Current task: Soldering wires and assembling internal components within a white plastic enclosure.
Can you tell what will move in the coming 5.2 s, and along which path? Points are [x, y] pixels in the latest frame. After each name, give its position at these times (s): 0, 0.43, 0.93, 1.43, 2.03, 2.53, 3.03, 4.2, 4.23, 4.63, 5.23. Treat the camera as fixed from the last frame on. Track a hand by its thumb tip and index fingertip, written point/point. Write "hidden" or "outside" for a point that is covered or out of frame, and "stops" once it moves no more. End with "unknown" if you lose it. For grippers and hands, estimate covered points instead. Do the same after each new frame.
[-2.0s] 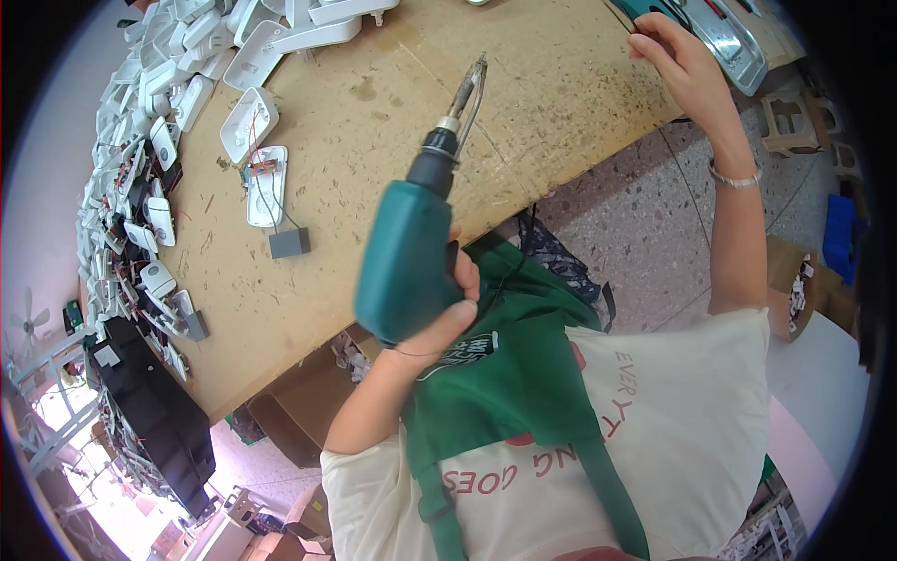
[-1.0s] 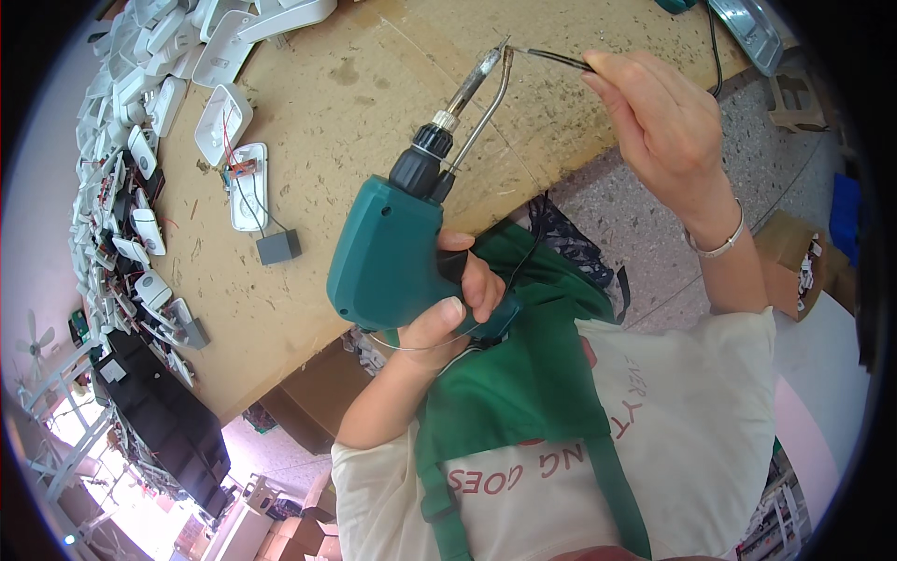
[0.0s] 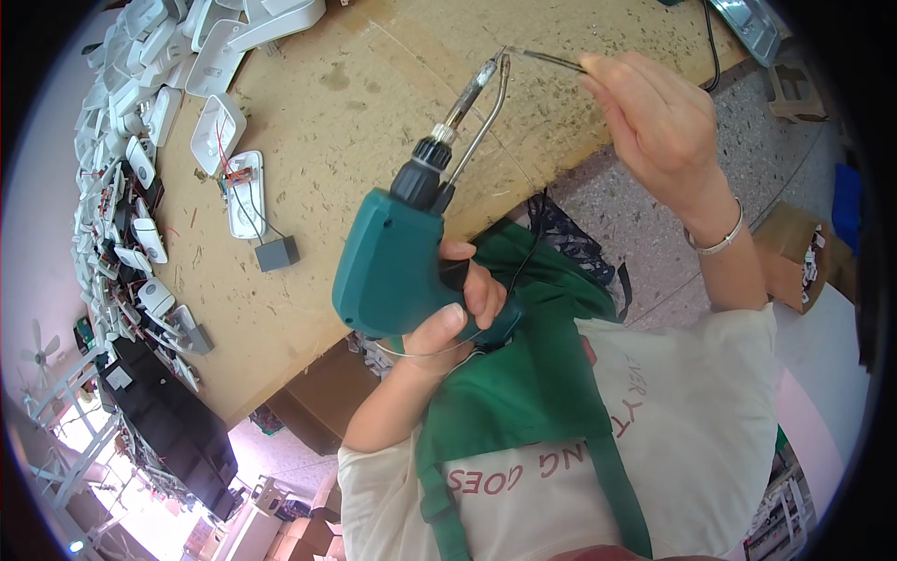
black curved tweezers: [572, 65] [571, 80] [563, 82] [564, 81] [565, 81] [562, 80] [559, 77] [555, 90] [555, 90] [554, 86] [578, 91]
right hand: [590, 82]/[586, 58] [590, 91]/[586, 70] [582, 93]/[576, 73] [584, 92]/[576, 71] [583, 93]/[575, 70] [581, 92]/[573, 69] [577, 88]/[569, 68] [576, 101]/[566, 79] [575, 101]/[565, 79] [575, 97]/[565, 76] [591, 109]/[584, 96]

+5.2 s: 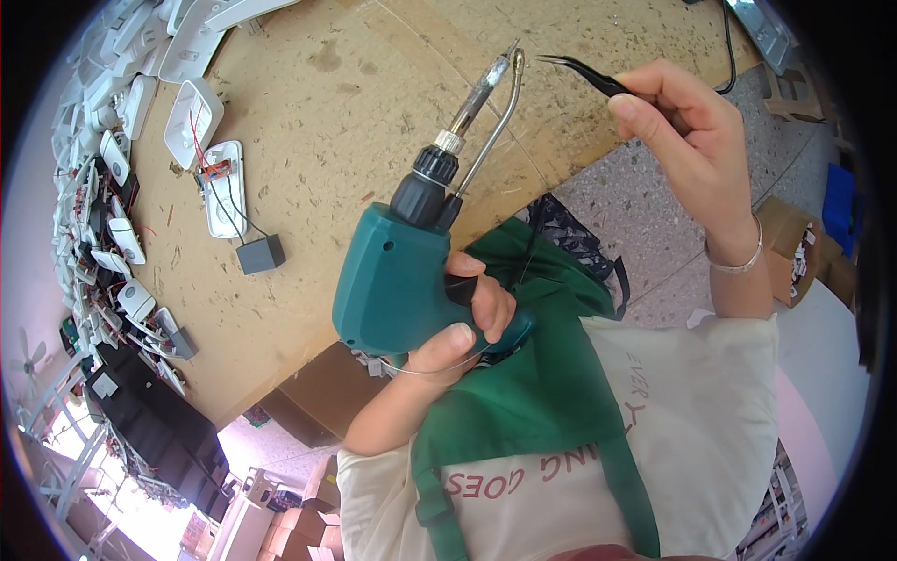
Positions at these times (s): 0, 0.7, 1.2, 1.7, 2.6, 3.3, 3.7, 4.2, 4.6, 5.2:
teal soldering gun: [402, 257] [408, 270] [418, 277] [434, 276] [417, 271] [401, 262] [400, 256] [400, 253] [418, 244] [422, 252]
black curved tweezers: [608, 86] [597, 85] [597, 84] [593, 88] [616, 61] [599, 94] [589, 91] [607, 92] [571, 100] [548, 103]
left hand: [456, 340]/[472, 253] [469, 348]/[471, 258] [493, 351]/[478, 267] [505, 343]/[481, 262] [491, 347]/[478, 262] [460, 346]/[471, 256] [449, 343]/[473, 259] [464, 331]/[467, 249] [487, 307]/[462, 242] [489, 311]/[467, 247]
right hand: [621, 108]/[613, 92] [616, 98]/[604, 101] [613, 98]/[602, 101] [609, 96]/[599, 106] [631, 80]/[616, 71] [607, 111]/[609, 92] [590, 112]/[601, 94] [615, 108]/[619, 92] [581, 113]/[586, 98] [562, 116]/[564, 103]

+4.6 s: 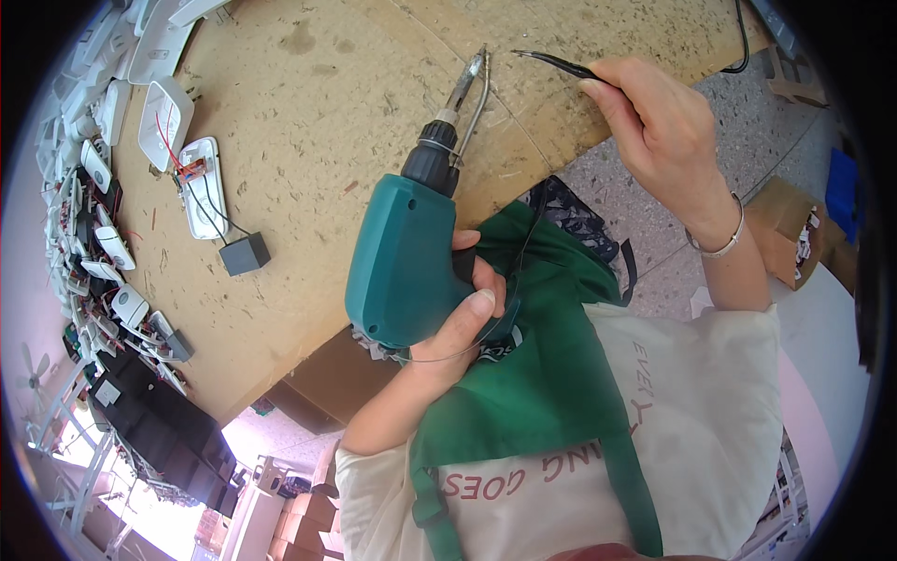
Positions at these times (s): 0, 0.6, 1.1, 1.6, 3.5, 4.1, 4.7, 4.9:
teal soldering gun: [411, 233] [416, 241] [415, 239] [417, 238] [416, 235] [416, 234] [514, 244] [565, 246]
black curved tweezers: [582, 72] [555, 74] [556, 82] [549, 69] [547, 70] [558, 62] [640, 52] [677, 34]
left hand: [488, 303]/[460, 228] [491, 307]/[466, 234] [491, 300]/[464, 231] [491, 301]/[464, 233] [492, 292]/[464, 229] [496, 292]/[464, 228] [536, 322]/[493, 242] [516, 311]/[508, 240]
right hand: [594, 86]/[599, 70] [571, 89]/[574, 75] [574, 96]/[574, 80] [565, 84]/[568, 69] [560, 85]/[567, 74] [568, 76]/[576, 65] [648, 64]/[657, 56] [692, 53]/[690, 36]

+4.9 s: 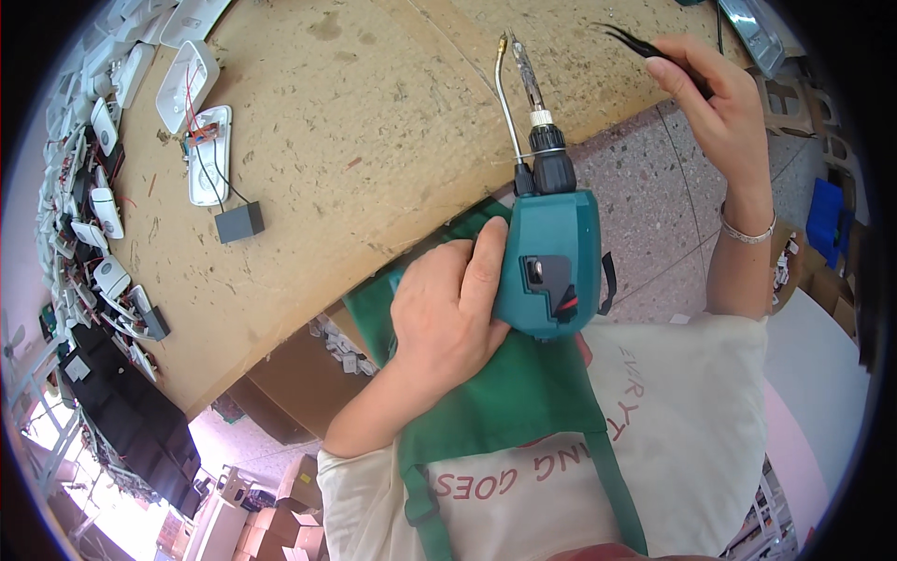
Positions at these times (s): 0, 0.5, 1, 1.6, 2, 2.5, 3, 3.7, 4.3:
teal soldering gun: [547, 231] [531, 214] [535, 215] [539, 211] stops
black curved tweezers: [650, 52] [565, 71] [530, 62] [543, 57] [529, 59] [530, 51] [524, 48] [508, 34] [471, 25]
left hand: [499, 298]/[496, 219] [472, 266]/[480, 206] [477, 264]/[481, 214] [480, 262]/[483, 217] [483, 263]/[483, 219] [486, 264]/[483, 219] [486, 262]/[484, 220] [483, 258]/[483, 219] [482, 255]/[481, 217]
right hand: [662, 67]/[662, 54] [579, 83]/[577, 65] [542, 73]/[543, 61] [558, 66]/[559, 52] [551, 75]/[543, 61] [546, 59]/[548, 49] [538, 59]/[546, 51] [583, 54]/[573, 32] [528, 8]/outside

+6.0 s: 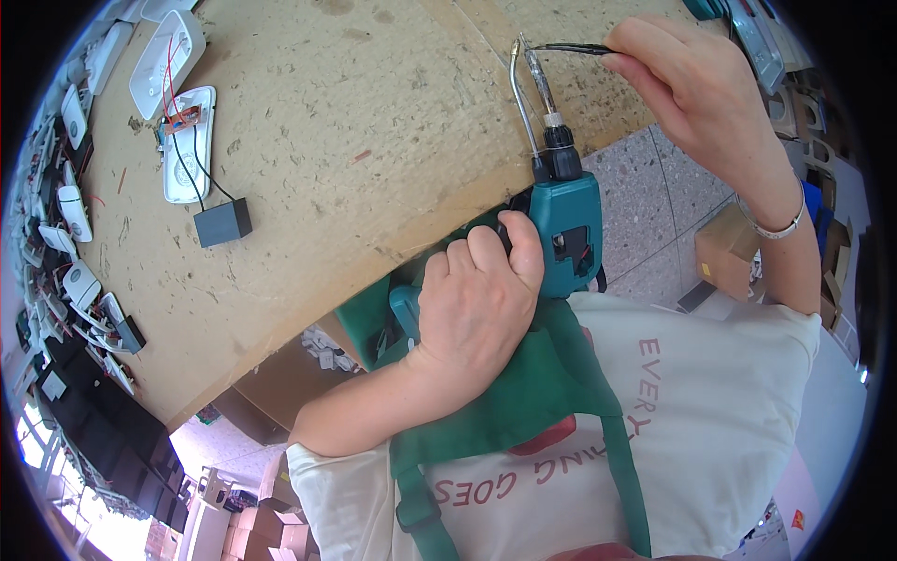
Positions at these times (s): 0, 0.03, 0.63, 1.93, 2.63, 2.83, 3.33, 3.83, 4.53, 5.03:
teal soldering gun: [563, 213] [564, 213] [562, 214] [561, 215] [560, 214] [562, 217] [566, 232] [480, 245] [465, 245] [439, 234]
black curved tweezers: [597, 49] [595, 49] [598, 48] [591, 59] [588, 24] [604, 47] [649, 58] [660, 91] [653, 75] [660, 91]
left hand: [493, 260]/[499, 223] [493, 259]/[499, 222] [493, 259]/[498, 223] [491, 259]/[496, 224] [491, 258]/[496, 221] [494, 260]/[500, 221] [502, 289]/[509, 221] [526, 297]/[520, 254] [524, 302]/[515, 250] [515, 308]/[499, 247]
right hand: [619, 59]/[628, 48] [616, 58]/[625, 47] [616, 58]/[626, 49] [606, 78]/[612, 63] [613, 46]/[635, 44] [645, 72]/[658, 62] [653, 83]/[654, 68] [656, 110]/[660, 105] [651, 96]/[661, 91] [663, 105]/[664, 100]

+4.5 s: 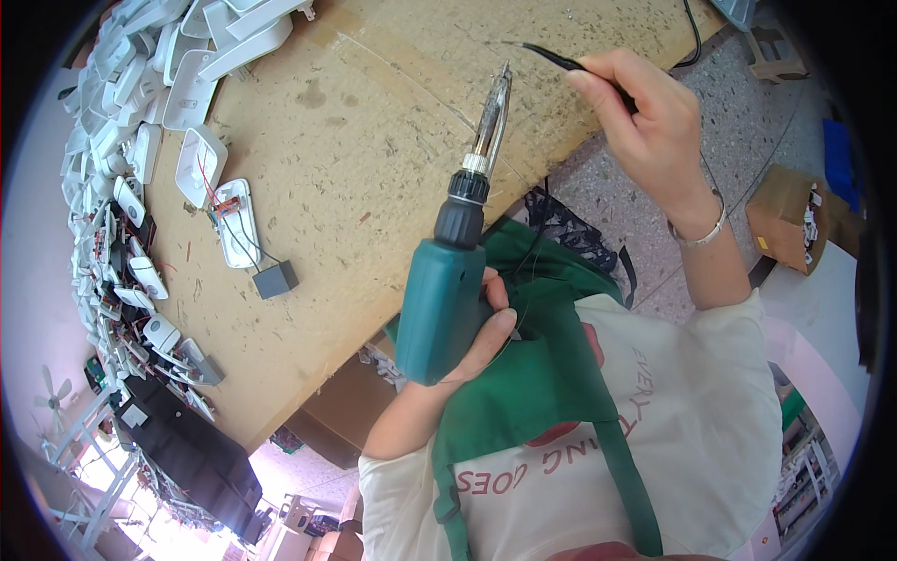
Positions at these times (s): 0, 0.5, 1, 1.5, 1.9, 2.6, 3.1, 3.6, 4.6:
teal soldering gun: [447, 275] [422, 270] [424, 277] [433, 280] [437, 282] [439, 290] [436, 290] [444, 299] [424, 292]
black curved tweezers: [572, 65] [587, 77] [556, 101] [562, 99] [570, 99] [560, 103] [557, 101] [586, 49] [557, 99]
left hand: [511, 316]/[490, 271] [501, 322]/[476, 272] [504, 326]/[477, 275] [509, 328]/[483, 275] [511, 330]/[486, 279] [511, 330]/[488, 281] [511, 330]/[487, 280] [512, 336]/[489, 287] [504, 339]/[475, 277]
right hand: [578, 87]/[587, 77] [594, 91]/[597, 84] [566, 117]/[556, 120] [573, 114]/[574, 117] [579, 113]/[586, 111] [571, 115]/[571, 124] [570, 110]/[566, 120] [597, 73]/[584, 78] [575, 110]/[568, 114]

